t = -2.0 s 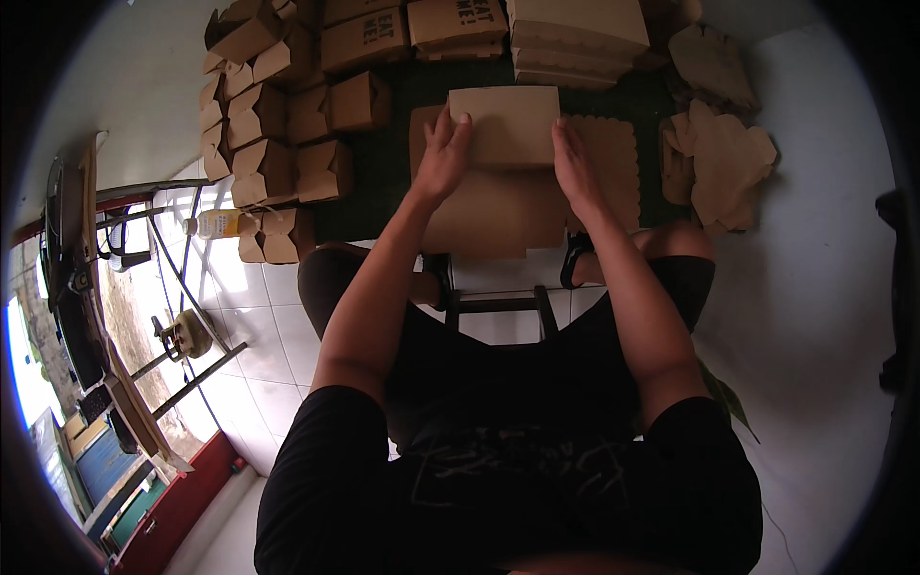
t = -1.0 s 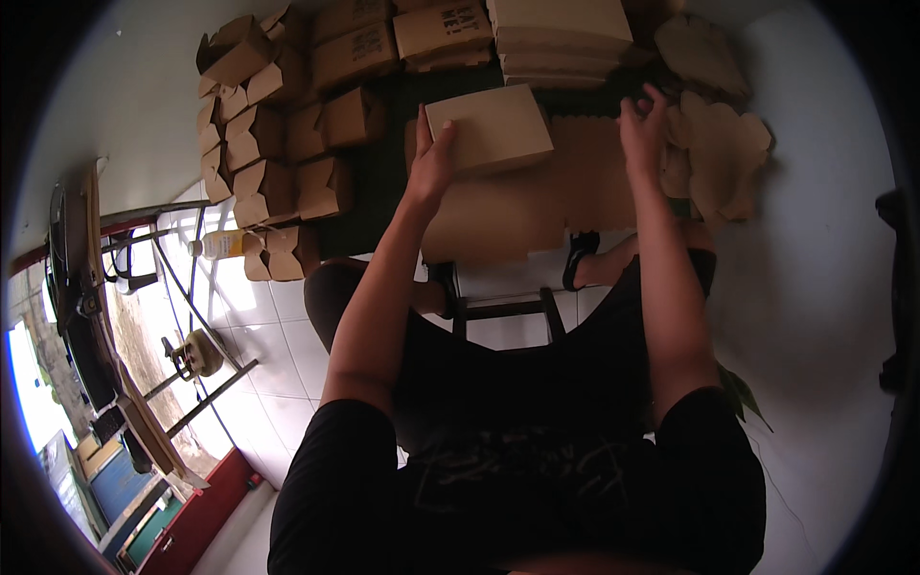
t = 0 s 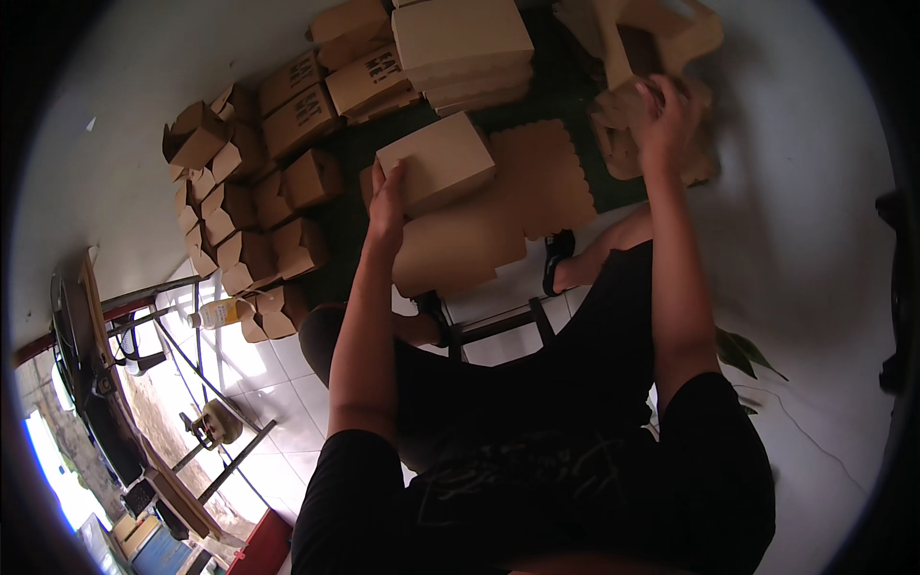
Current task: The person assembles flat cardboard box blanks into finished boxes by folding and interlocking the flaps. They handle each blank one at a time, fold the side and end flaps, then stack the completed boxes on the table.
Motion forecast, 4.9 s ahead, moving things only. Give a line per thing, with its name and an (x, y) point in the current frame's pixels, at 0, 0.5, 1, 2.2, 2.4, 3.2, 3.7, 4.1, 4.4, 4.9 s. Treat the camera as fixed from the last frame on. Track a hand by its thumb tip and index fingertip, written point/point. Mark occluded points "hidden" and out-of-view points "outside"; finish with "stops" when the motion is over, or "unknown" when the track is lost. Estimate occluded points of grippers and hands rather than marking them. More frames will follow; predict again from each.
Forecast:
closed rectangular cardboard box: (436, 162) (448, 177) (519, 177) (553, 73) (549, 70) (544, 50) (536, 28) stops
cardboard gable box with handle and window: (654, 40) (693, 106) stops
left hand: (397, 164)/(382, 154) (405, 181)/(394, 164) (470, 174)/(442, 158) (551, 124)/(525, 118) (551, 114)/(523, 115) (532, 95)/(531, 104) (533, 76)/(535, 78) (535, 65)/(532, 62) (533, 68)/(530, 65) (535, 174)/(527, 158)
right hand: (640, 86)/(650, 78) (662, 132)/(678, 110) (594, 181)/(596, 166) (574, 40)/(566, 44) (573, 42)/(572, 46) (559, 79)/(574, 68) (554, 73)/(566, 46) (557, 53)/(557, 27) (554, 57)/(559, 28) (546, 85)/(566, 69)

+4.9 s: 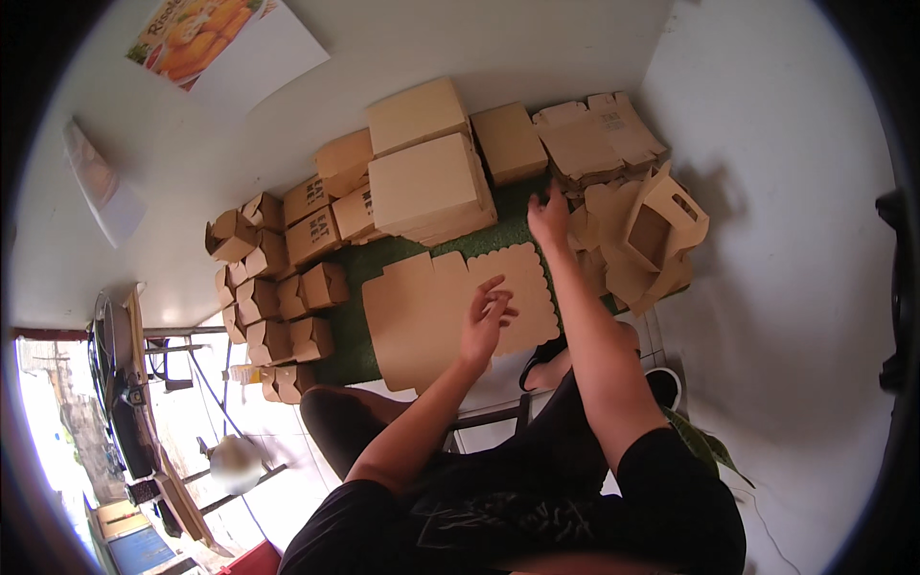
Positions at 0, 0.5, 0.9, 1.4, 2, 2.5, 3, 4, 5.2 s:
left hand: (502, 296)/(501, 279) (409, 350)/(405, 336) (403, 349)/(396, 336) (401, 347)/(388, 334) (411, 344)/(372, 332) (410, 349)/(372, 331) (409, 351)/(372, 330) (401, 344)/(375, 329) (381, 337)/(376, 329)
right hand: (532, 198)/(553, 178) (510, 216)/(516, 223) (501, 199)/(484, 199) (506, 216)/(506, 218) (567, 263)/(566, 235) (585, 258)/(575, 230) (600, 250)/(583, 221) (539, 285)/(560, 267) (555, 270)/(560, 265)

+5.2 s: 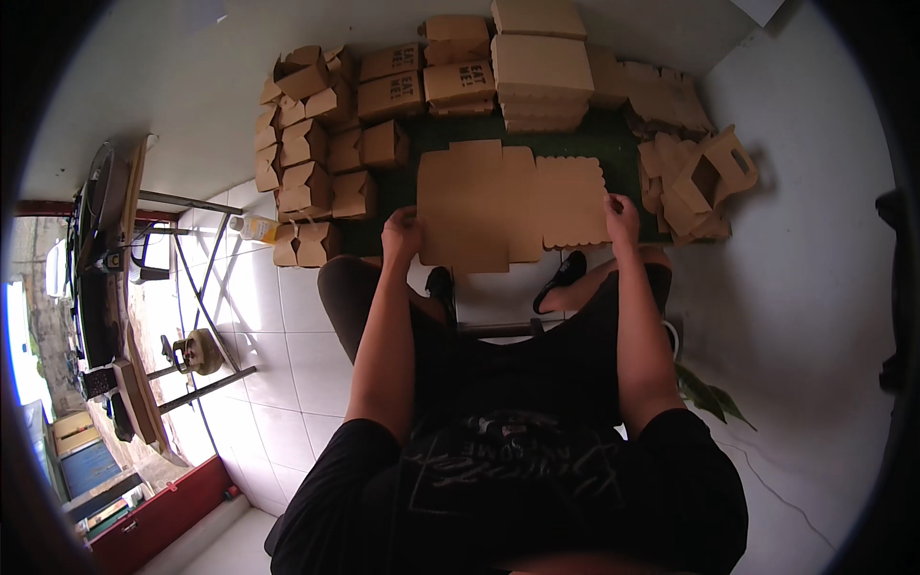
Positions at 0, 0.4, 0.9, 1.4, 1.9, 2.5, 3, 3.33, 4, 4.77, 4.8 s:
left hand: (422, 217)/(415, 211) (418, 208)/(406, 201) (416, 221)/(408, 216) (428, 228)/(410, 215) (421, 236)/(401, 216) (501, 224)/(501, 192) (518, 215)/(513, 183) (521, 215)/(520, 184) unknown
right hand: (604, 196)/(607, 196) (589, 190)/(586, 189) (588, 191)/(595, 183) (587, 198)/(597, 188) (587, 204)/(593, 196) (588, 200)/(588, 195) (616, 193)/(581, 184) (611, 191)/(575, 183) (613, 202)/(581, 194) stops

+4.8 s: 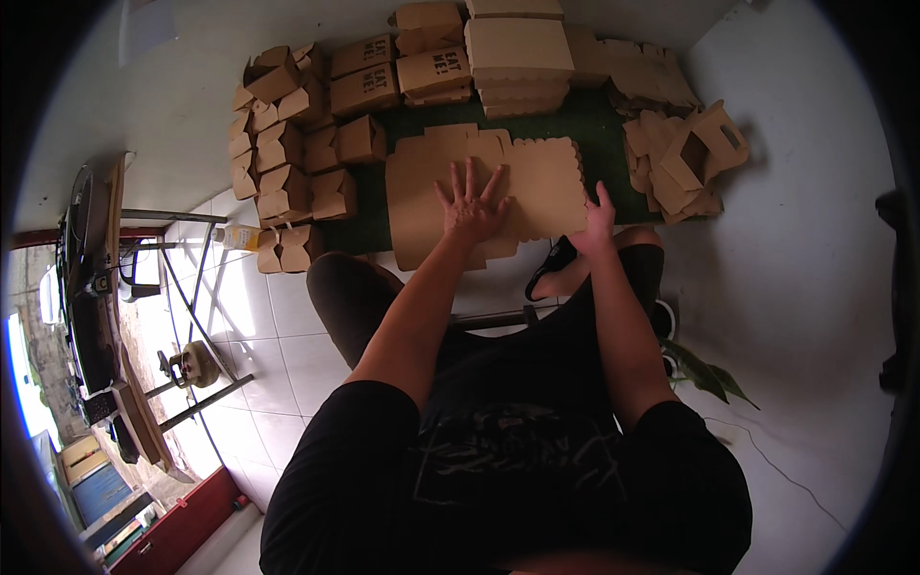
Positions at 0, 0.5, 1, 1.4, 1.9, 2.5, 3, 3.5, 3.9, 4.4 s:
flat scallop-edged cardboard box blank: (486, 197) (485, 197) (476, 198) (465, 198) (462, 199) stops
right hand: (601, 181)/(566, 176) (564, 171)/(537, 167) (489, 180)/(492, 156) (479, 186)/(489, 159) (475, 200)/(486, 169) (487, 188)/(498, 156) (501, 234)/(507, 205) (492, 195)/(500, 168) (495, 207)/(502, 176) (504, 254)/(509, 227)

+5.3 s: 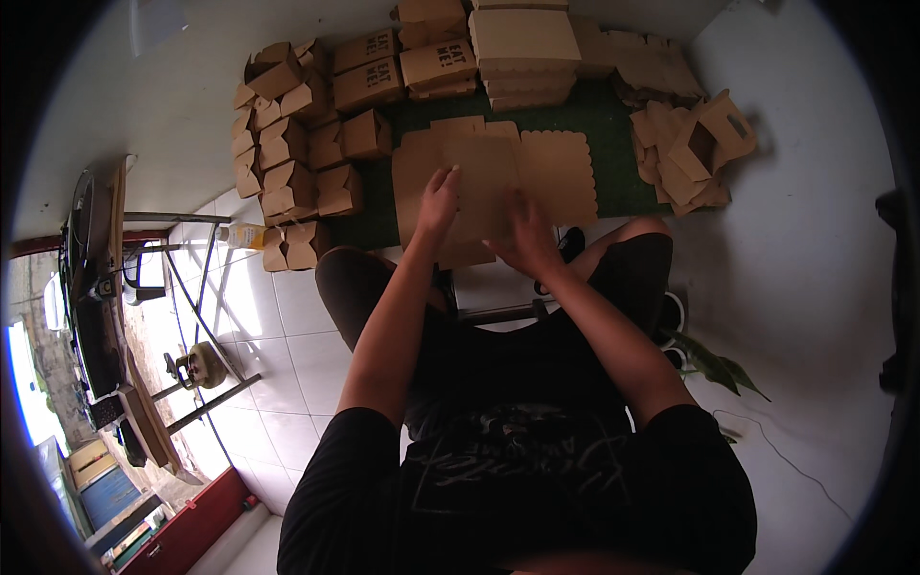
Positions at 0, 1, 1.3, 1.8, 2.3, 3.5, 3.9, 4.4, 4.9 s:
flat scallop-edged cardboard box blank: (471, 194) (487, 189) (485, 188) (486, 189) (490, 187) (503, 188) (501, 188) (477, 187) (463, 193)
left hand: (456, 168)/(458, 167) (485, 207)/(478, 170) (486, 208)/(478, 170) (487, 206)/(480, 169) (484, 207)/(477, 169) (495, 205)/(488, 171) (507, 203)/(506, 170) (498, 209)/(498, 175) (473, 212)/(469, 189)
right hand: (493, 240)/(512, 189) (519, 165)/(525, 130) (499, 156)/(501, 122) (536, 144)/(560, 124) (581, 185)/(589, 182) (571, 207)/(560, 197) (546, 206)/(547, 197) (515, 222)/(526, 182) (490, 238)/(493, 188)

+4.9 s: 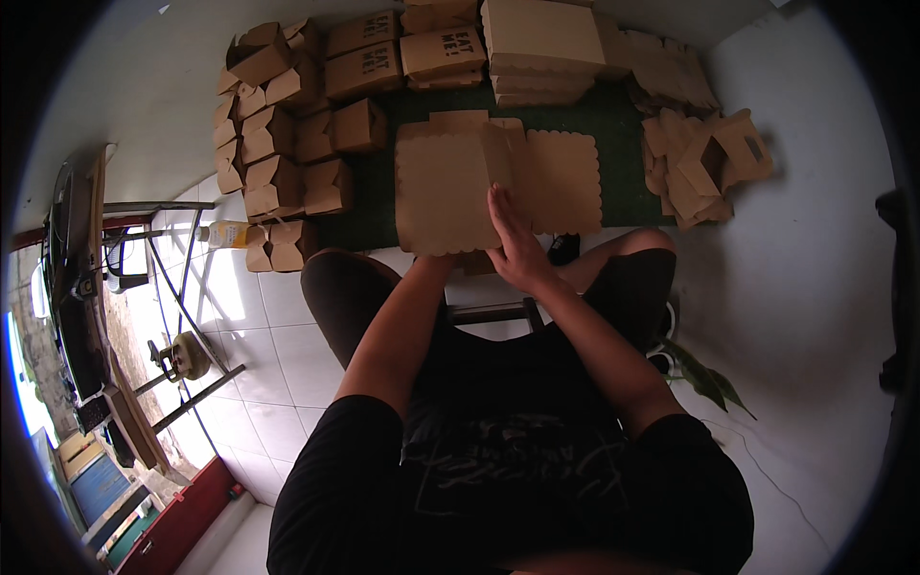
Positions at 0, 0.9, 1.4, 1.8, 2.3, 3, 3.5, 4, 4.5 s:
left hand: (468, 209)/(465, 185) (487, 188)/(496, 162) stops
right hand: (487, 243)/(494, 191) (478, 251)/(478, 200) (496, 165)/(507, 134) (497, 191)/(506, 158) (507, 244)/(516, 212) (501, 172)/(505, 145) (514, 233)/(517, 204) (515, 255)/(520, 225) (499, 173)/(508, 150)

